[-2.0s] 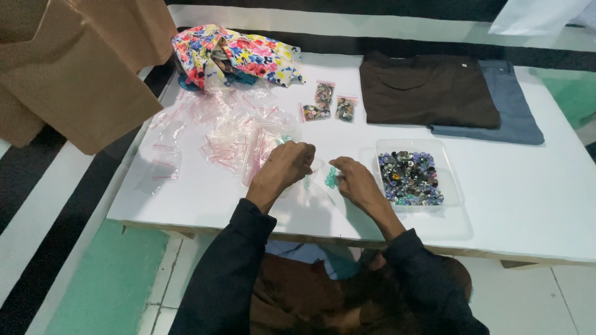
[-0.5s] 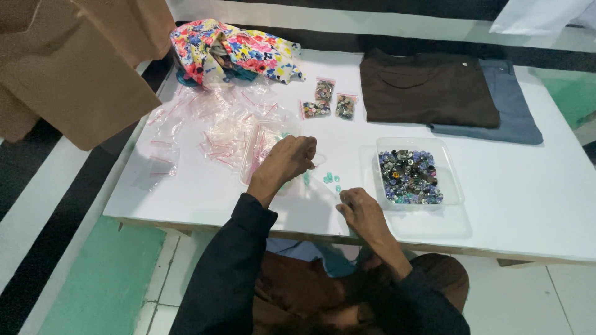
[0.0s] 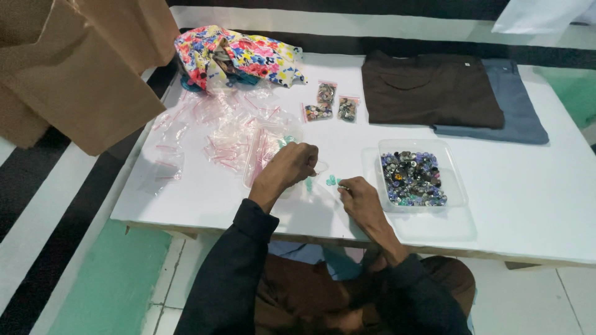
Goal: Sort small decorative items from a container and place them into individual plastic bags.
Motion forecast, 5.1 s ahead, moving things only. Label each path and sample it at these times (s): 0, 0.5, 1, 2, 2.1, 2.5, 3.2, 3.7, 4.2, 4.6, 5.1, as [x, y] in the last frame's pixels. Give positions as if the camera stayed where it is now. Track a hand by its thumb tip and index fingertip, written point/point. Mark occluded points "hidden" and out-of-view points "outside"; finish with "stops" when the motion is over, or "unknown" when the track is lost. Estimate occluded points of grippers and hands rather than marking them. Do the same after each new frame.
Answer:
small clear zip bag: [313, 176] [313, 177] [315, 175] [310, 176] [309, 177] [312, 177] [313, 178] [324, 179] [328, 176] [328, 171] [313, 158]
bunch of teal buttons: [332, 181] [332, 181] [332, 182] [328, 171] [329, 170] [337, 168] hidden hidden hidden hidden hidden
left hand: [310, 173]/[312, 168] [312, 173]/[313, 167] [310, 173]/[312, 168] [305, 172]/[307, 169] [304, 171]/[306, 168] [309, 173]/[309, 169] [311, 167]/[310, 166] [323, 174]/[318, 170] [330, 174]/[328, 165] [333, 159]/[326, 138] [312, 146]/[312, 147]
right hand: [341, 188]/[340, 183] [333, 163]/[331, 152] [340, 184]/[338, 178] [325, 172]/[326, 163] [322, 181]/[320, 171] [335, 171]/[335, 163] [323, 169]/[317, 156] [332, 172]/[329, 164] [343, 173]/[339, 151] [335, 156]/[332, 152] [320, 149]/[317, 139]

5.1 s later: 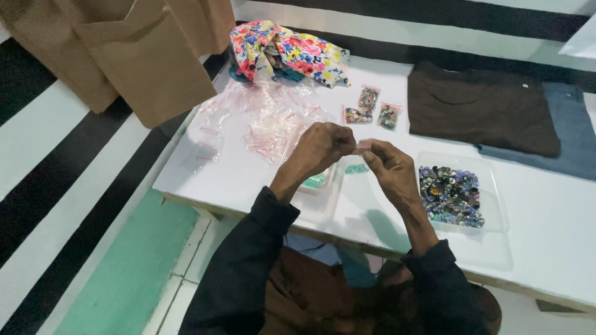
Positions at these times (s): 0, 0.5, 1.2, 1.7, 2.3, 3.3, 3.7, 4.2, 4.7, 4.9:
small clear zip bag: [357, 160] [316, 157] [315, 161] [322, 165] hidden hidden hidden hidden hidden hidden
left hand: [356, 148]/[356, 149] [305, 153]/[298, 145] [304, 161]/[305, 151] [312, 161]/[310, 149] [437, 195]/[448, 189] [442, 201]/[445, 196] [447, 198]/[450, 192] [445, 195]/[450, 192] [469, 182]/[472, 172] [456, 177]/[461, 170]
right hand: [364, 152]/[362, 141] [327, 156]/[335, 146] [317, 176]/[322, 165] [325, 177]/[328, 165] [477, 195]/[464, 194] [470, 184]/[470, 182] [491, 178]/[481, 179] [459, 191]/[460, 191] [473, 176]/[460, 176] [486, 178]/[473, 174]

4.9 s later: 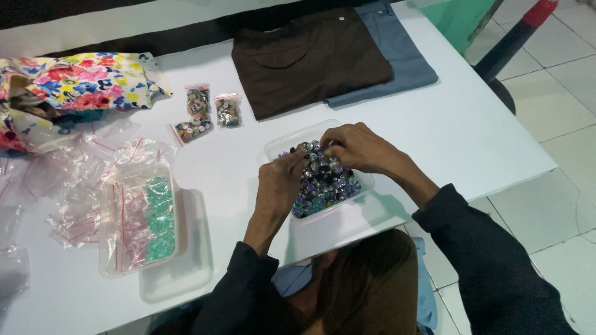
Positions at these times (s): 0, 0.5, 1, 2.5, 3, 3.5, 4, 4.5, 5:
pair of teal buttons: hidden hidden hidden hidden [283, 194] [232, 214] [237, 210] stops
left hand: [305, 161]/[308, 150] [303, 158]/[303, 147] [305, 159]/[302, 154] [309, 172]/[317, 160] [289, 202]/[282, 188] [233, 219]/[227, 214] [231, 219]/[230, 207] [255, 202]/[252, 195] [314, 192]/[300, 196]
right hand: [329, 151]/[320, 150] [332, 164]/[322, 162] [313, 195]/[314, 195] [325, 168]/[317, 157] [290, 194]/[280, 184] [240, 214]/[233, 208] [241, 215]/[234, 196] [272, 218]/[269, 209] [319, 207]/[312, 211]

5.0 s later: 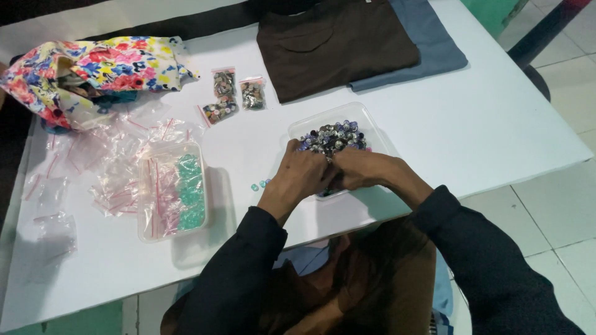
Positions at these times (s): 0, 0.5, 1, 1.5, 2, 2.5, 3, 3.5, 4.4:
left hand: [333, 172]/[319, 176] [313, 177]/[318, 184] [318, 169]/[320, 176] [315, 165]/[316, 169] [311, 162]/[313, 168] [315, 163]/[314, 168] [321, 164]/[320, 168] [322, 154]/[328, 158] [324, 149]/[332, 149]
right hand: [338, 186]/[331, 190] [342, 172]/[342, 168] [344, 160]/[340, 163] [340, 172]/[341, 173] [340, 164]/[335, 166] [340, 177]/[341, 175] [343, 170]/[337, 172] [337, 152]/[331, 152] [331, 153]/[330, 143]

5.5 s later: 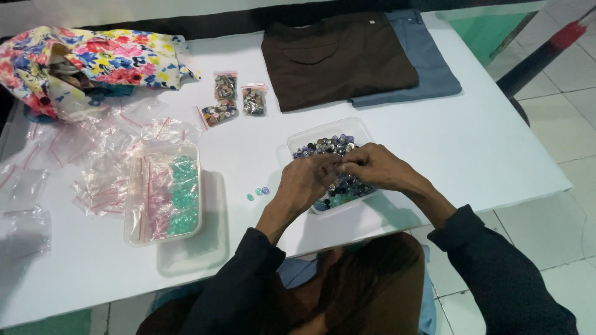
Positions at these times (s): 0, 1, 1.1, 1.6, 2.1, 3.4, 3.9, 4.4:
small bunch of teal buttons: [339, 167] [257, 214] [257, 209] [258, 208] [260, 207] [263, 200] stops
left hand: [332, 177]/[341, 161] [255, 220]/[255, 213] [255, 216]/[257, 208] [250, 215]/[248, 201] [262, 220]/[249, 197] [327, 189]/[326, 189] [320, 192]/[322, 192] [334, 192]/[325, 193]
right hand: [341, 167]/[340, 174] [265, 216]/[258, 209] [263, 213]/[255, 204] [268, 202]/[263, 194] [267, 193]/[265, 188] [351, 186]/[347, 184] [350, 191]/[348, 190] [352, 195]/[347, 193]

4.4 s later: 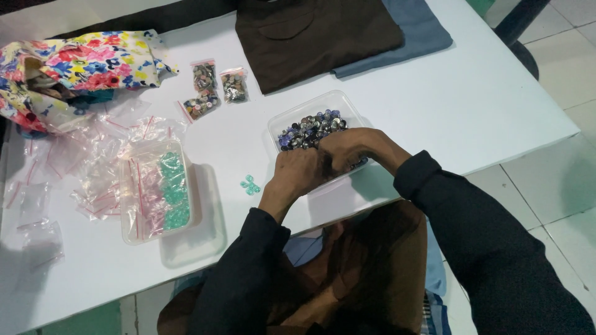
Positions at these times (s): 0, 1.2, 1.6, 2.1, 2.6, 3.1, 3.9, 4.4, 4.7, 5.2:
left hand: [321, 173]/[313, 174] [318, 167]/[315, 168] [316, 168]/[314, 169] [300, 161]/[310, 155] [303, 161]/[308, 162] [315, 162]/[323, 159] [332, 163]/[334, 165] [333, 166]/[334, 166] [332, 162]/[339, 160] [337, 166]/[334, 167]
right hand: [342, 172]/[337, 171] [342, 168]/[333, 174] [340, 164]/[335, 168] [332, 173]/[329, 167] [332, 180]/[329, 182] [337, 165]/[334, 168] [343, 153]/[340, 155] [344, 144]/[338, 145] stops

